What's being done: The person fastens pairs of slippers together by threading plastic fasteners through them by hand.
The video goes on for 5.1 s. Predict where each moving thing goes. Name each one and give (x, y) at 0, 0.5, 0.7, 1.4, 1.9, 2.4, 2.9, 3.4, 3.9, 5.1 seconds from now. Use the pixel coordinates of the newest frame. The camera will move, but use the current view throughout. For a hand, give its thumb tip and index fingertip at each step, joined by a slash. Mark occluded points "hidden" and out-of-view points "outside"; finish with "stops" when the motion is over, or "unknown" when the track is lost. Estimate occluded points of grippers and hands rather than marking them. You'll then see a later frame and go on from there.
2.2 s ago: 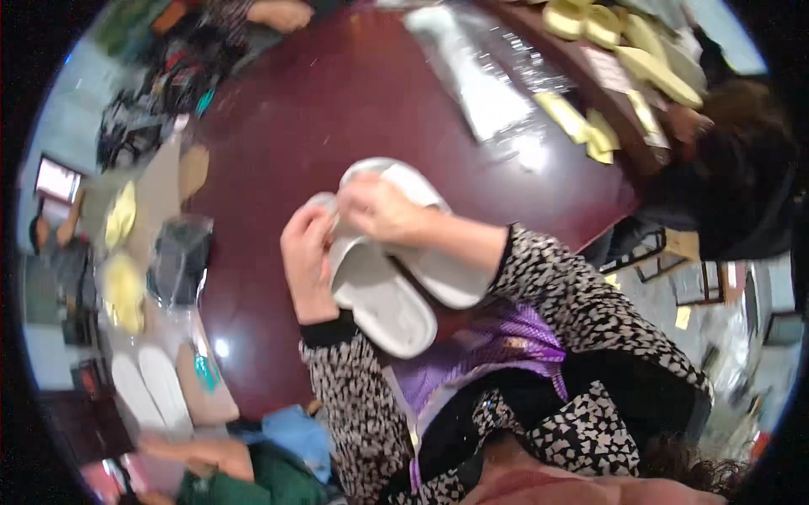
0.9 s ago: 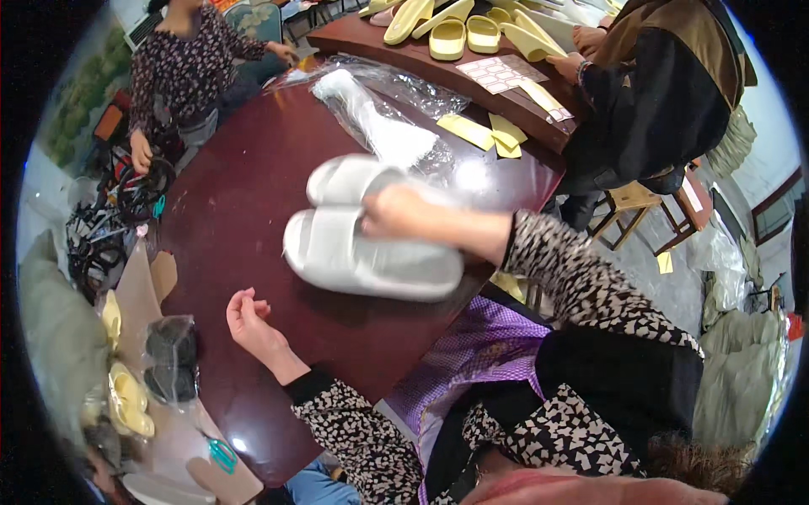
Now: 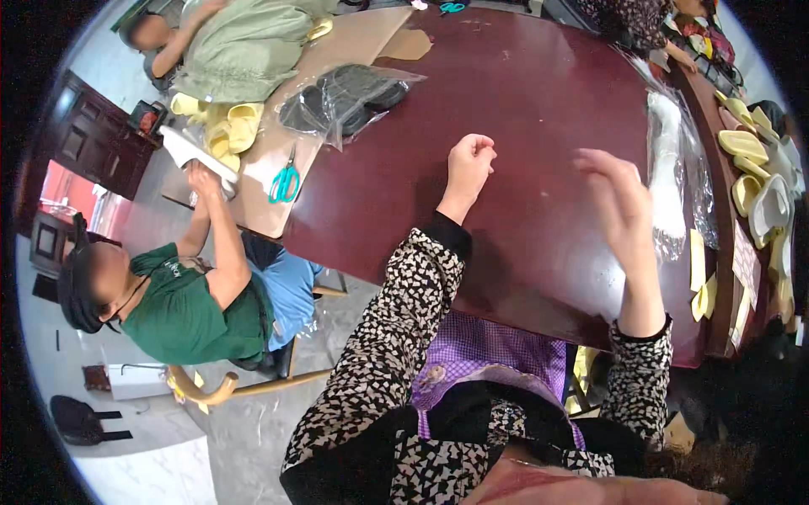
pair of white slippers: (198, 157) (198, 157) (198, 157) (198, 157) (397, 113) (475, 144) (531, 153) stops
thin plastic fastener: hidden hidden hidden hidden hidden hidden hidden (630, 201) (630, 238) (550, 173)
left hand: (491, 148)/(492, 143) (477, 147)/(478, 140) (465, 140)/(465, 135) (422, 113)/(416, 104) (420, 105)/(411, 92) (482, 123)/(464, 122) (527, 132)/(518, 135) (547, 145)/(544, 140) (606, 211)/(618, 206) (513, 176)/(516, 172)
right hand: (600, 179)/(592, 159) (588, 285)/(597, 264) (588, 286)/(593, 233) (557, 295)/(557, 264) (579, 323)/(583, 307) (581, 255)/(576, 242) (625, 171)/(633, 171) (636, 210)/(640, 204) (646, 270)/(653, 263) (593, 198)/(599, 175)

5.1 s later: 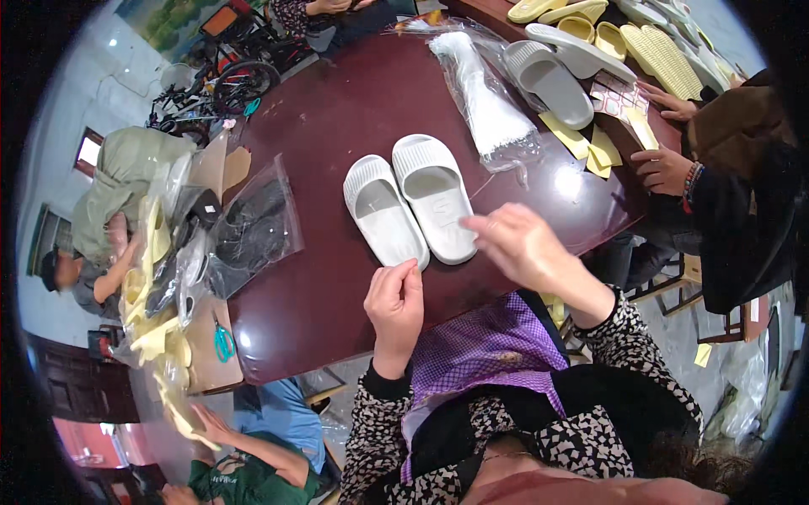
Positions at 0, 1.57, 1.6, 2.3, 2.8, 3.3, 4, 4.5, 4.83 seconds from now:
pair of white slippers: (410, 205) (410, 205) (410, 205) (410, 205) (410, 205) (410, 205) (410, 205) (413, 231) (428, 265)
thin plastic fastener: (440, 245) (451, 288) (451, 287) (419, 207) (420, 205) (417, 204) (334, 167) (340, 165) (345, 194)
left hand: (413, 268)/(413, 263) (438, 299)/(438, 294) (436, 295)/(437, 290) (411, 213)/(409, 211) (412, 210)/(410, 209) (401, 209)/(401, 208) (396, 211)/(397, 209) (341, 203)/(336, 192) (356, 207)/(362, 204)
right hand: (488, 235)/(480, 215) (472, 276)/(476, 270) (470, 272)/(475, 266) (439, 196)/(437, 193) (438, 137)/(455, 138) (425, 133)/(438, 130) (353, 167)/(356, 165) (359, 168)/(358, 170) (358, 200)/(358, 202)

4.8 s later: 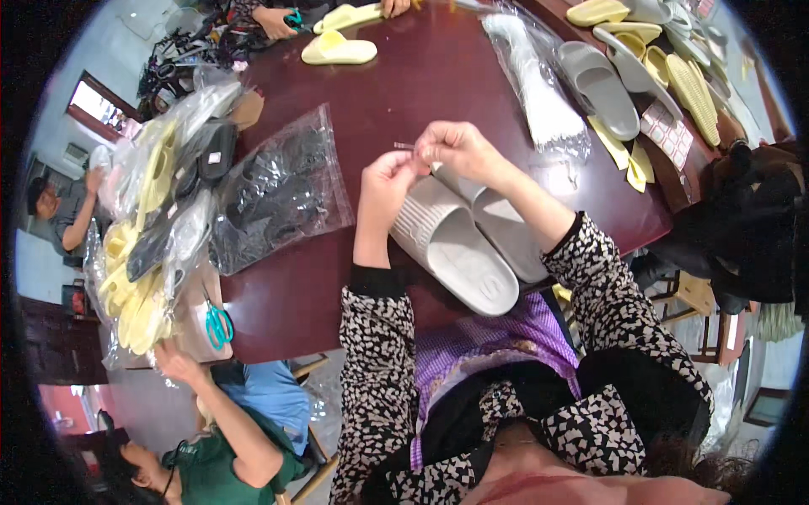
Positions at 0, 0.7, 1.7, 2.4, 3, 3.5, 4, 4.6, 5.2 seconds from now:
thin plastic fastener: (407, 148) (418, 141) (416, 160) (422, 160) (430, 162) (428, 164) (433, 166) (428, 159) (395, 154)
left hand: (416, 162)/(421, 161) (402, 161)/(405, 158) (410, 161)/(405, 160) (410, 161)/(410, 158) (418, 166)/(420, 163) (422, 170)/(422, 166) (426, 171)/(426, 167) (420, 165)/(419, 162) (370, 164)/(371, 161)
right hand: (421, 156)/(420, 158) (430, 149)/(426, 153) (434, 164)/(434, 167) (436, 166)/(434, 166) (439, 162)/(436, 164) (440, 163)/(439, 165) (446, 162)/(444, 166) (442, 158)/(441, 160) (479, 215)/(486, 205)

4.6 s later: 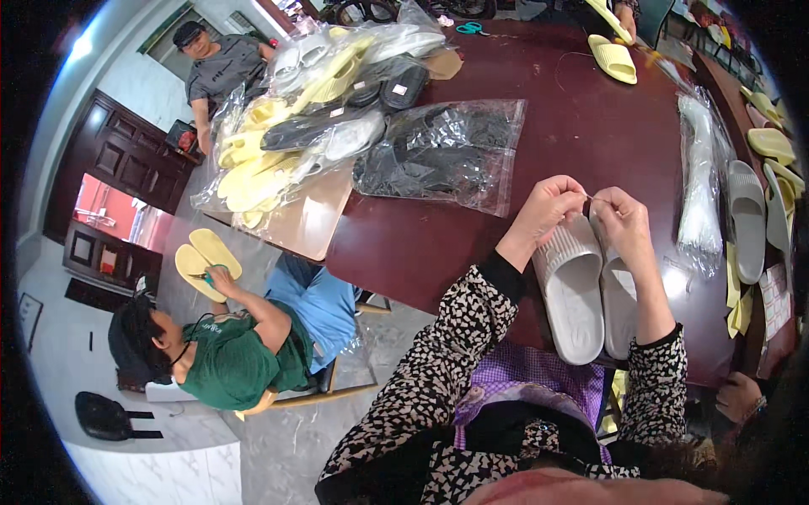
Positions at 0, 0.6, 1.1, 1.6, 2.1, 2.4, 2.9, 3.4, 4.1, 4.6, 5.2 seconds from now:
pair of white slippers: (597, 280) (592, 269) (601, 259) (777, 160) hidden hidden hidden hidden hidden hidden hidden
pair of black slippers: (436, 154) (436, 154) (436, 154) (436, 154) (436, 154) (436, 154) (435, 149) (515, 193) (543, 206) (604, 236) (620, 221)
clear plastic bag: (442, 154) (442, 154) (442, 154) (442, 154) (442, 154) (442, 154) (442, 150) (531, 195) (551, 206) (491, 223) (352, 60)
thin plastic fastener: (590, 197) (563, 177) (550, 174) hidden hidden hidden hidden hidden hidden hidden hidden
left hand: (582, 198)/(582, 195) (539, 172)/(541, 170) (533, 160)/(537, 154) (534, 167)/(535, 156) (537, 165)/(533, 157) (513, 173)/(490, 146) (475, 176)/(470, 174) (571, 237)/(570, 232) (458, 197)/(461, 198) (373, 209)/(378, 210) (228, 63)/(228, 64)
right hand: (602, 204)/(600, 205) (604, 271)/(613, 266) (595, 249)/(603, 256) unknown

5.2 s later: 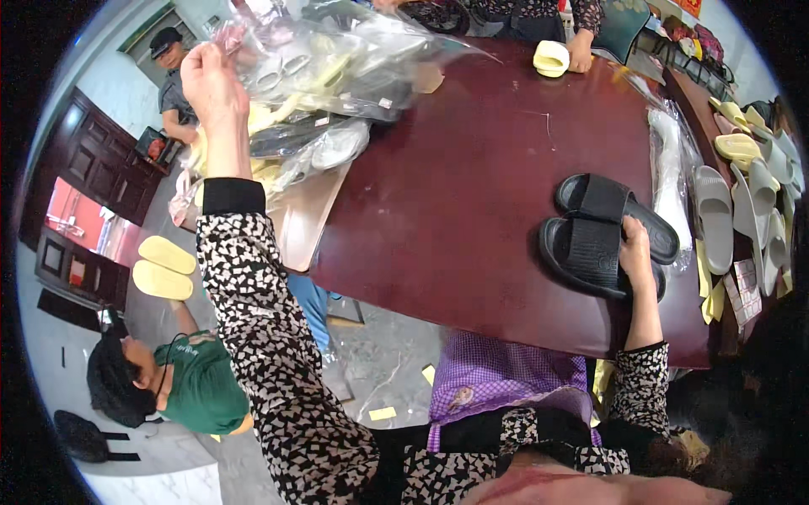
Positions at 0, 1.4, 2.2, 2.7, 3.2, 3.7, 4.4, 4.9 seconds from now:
pair of black slippers: (604, 236) (605, 239) (590, 229) (610, 230) (708, 211) hidden hidden hidden
clear plastic bag: (341, 57) hidden (559, 64) stops
pair of yellow slippers: (164, 268) (164, 268) (327, 207) (374, 195) (444, 214) (455, 212) (541, 226) (523, 219)
left hand: (214, 43)/(214, 44) (271, 117)/(277, 121) (309, 199)/(308, 190) (367, 195)/(366, 183) (415, 193)/(426, 183) (426, 192)/(426, 186) (519, 204)/(513, 203) (507, 206)/(503, 198)
right hand: (620, 233)/(619, 224) (624, 245)/(625, 227) (602, 229)/(604, 209) (615, 231)/(614, 213) (680, 187)/(682, 178) (712, 181)/(714, 173) (641, 234)/(652, 232) (648, 273)/(652, 265)

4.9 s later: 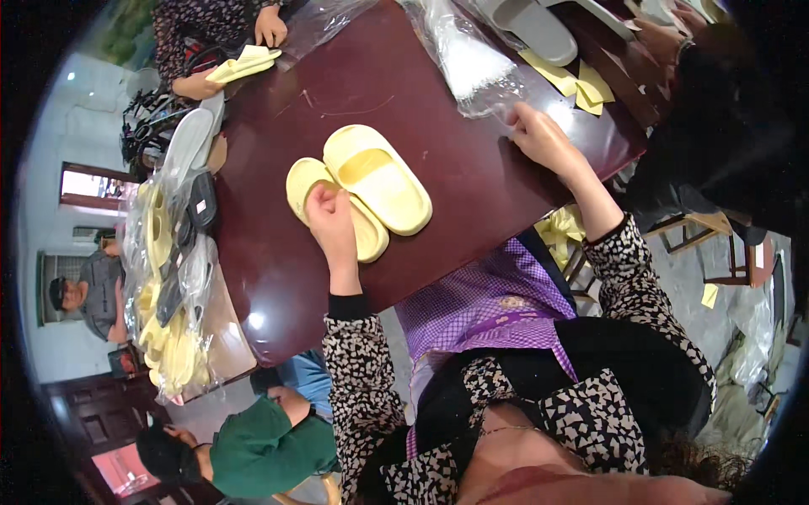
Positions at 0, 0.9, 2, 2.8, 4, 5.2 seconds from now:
thin plastic fastener: (501, 116) (478, 154) (457, 218) (404, 262) (460, 238) (356, 121)
left hand: (345, 191)/(338, 187) (476, 192)/(480, 189) (445, 280)/(446, 274) (376, 269)/(380, 260) (434, 268)/(435, 262) (355, 193)/(354, 193)
right hand: (514, 127)/(512, 116) (518, 150)/(512, 142) (484, 95)/(459, 78) (437, 252)/(421, 242) (459, 184)/(460, 189) (387, 109)/(393, 113)

